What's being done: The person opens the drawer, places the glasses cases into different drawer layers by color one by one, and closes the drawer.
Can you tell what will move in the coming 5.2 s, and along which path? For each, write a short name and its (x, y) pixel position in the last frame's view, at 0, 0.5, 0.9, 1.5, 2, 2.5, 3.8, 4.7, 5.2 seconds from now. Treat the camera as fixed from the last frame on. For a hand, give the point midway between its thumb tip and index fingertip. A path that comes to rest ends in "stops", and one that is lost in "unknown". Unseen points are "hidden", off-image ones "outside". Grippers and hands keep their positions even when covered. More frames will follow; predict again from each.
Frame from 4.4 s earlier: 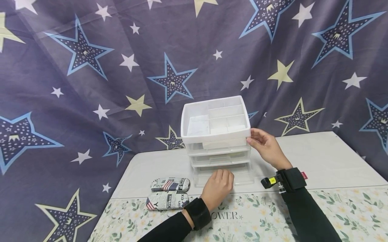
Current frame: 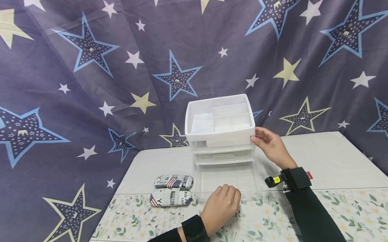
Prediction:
newsprint-pattern glasses case: (172, 198) (172, 198) (172, 198) (172, 198) (172, 198) (172, 197) (174, 190) (193, 177) (208, 172)
left hand: (227, 191) (221, 198) (210, 199) (186, 193) (168, 197) (166, 197) (165, 190) (182, 177) (195, 172)

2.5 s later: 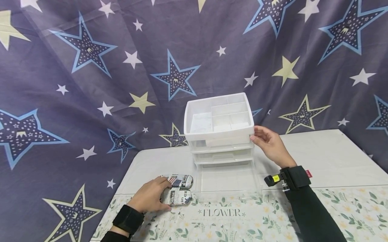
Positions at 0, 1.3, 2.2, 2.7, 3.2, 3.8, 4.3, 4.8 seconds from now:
newsprint-pattern glasses case: (172, 197) (173, 190) (192, 177) (207, 171) (220, 172) (226, 176) (224, 179) (224, 180)
left hand: (166, 196) (164, 189) (181, 177) (194, 172) (208, 172) (214, 177) (214, 179) (214, 181)

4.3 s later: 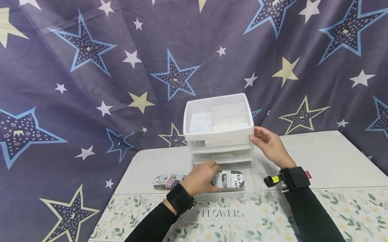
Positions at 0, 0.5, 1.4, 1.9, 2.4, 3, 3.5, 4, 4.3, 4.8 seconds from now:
newsprint-pattern glasses case: (224, 179) (224, 181) (222, 181) (222, 182) (222, 180) (222, 180) (221, 178) (220, 174) stops
left hand: (214, 179) (214, 181) (212, 182) (205, 188) (205, 188) (204, 186) (204, 183) (204, 179) stops

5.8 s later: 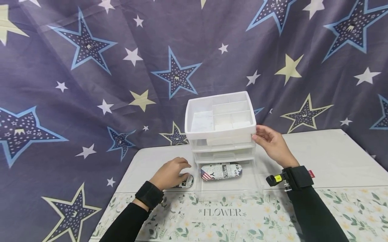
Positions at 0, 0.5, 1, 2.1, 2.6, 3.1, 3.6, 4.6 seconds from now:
newsprint-pattern glasses case with flag: (174, 181) (174, 181) (174, 181) (173, 174) (177, 172) (190, 171) (201, 171) (224, 174)
left hand: (184, 170) (177, 178) (170, 180) (170, 174) (173, 174) (185, 173) (197, 170) (218, 176)

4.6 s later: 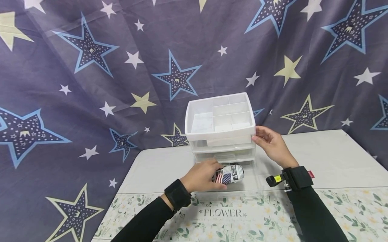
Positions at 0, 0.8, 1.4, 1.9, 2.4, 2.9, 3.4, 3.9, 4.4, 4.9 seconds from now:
newsprint-pattern glasses case with flag: (224, 175) (226, 179) (227, 183) (226, 183) (221, 182) stops
left hand: (218, 176) (220, 180) (218, 185) (218, 185) (218, 182) (223, 183) (226, 192) stops

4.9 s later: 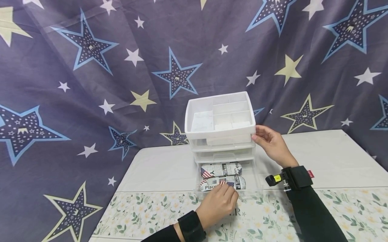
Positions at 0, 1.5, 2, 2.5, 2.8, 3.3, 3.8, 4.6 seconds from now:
clear plastic drawer: (229, 181) (226, 177) (226, 174) (226, 173) (225, 171) (225, 169) (225, 167) (224, 166)
left hand: (225, 191) (220, 182) (220, 177) (220, 173) (220, 172) (221, 169) (221, 165) (222, 164)

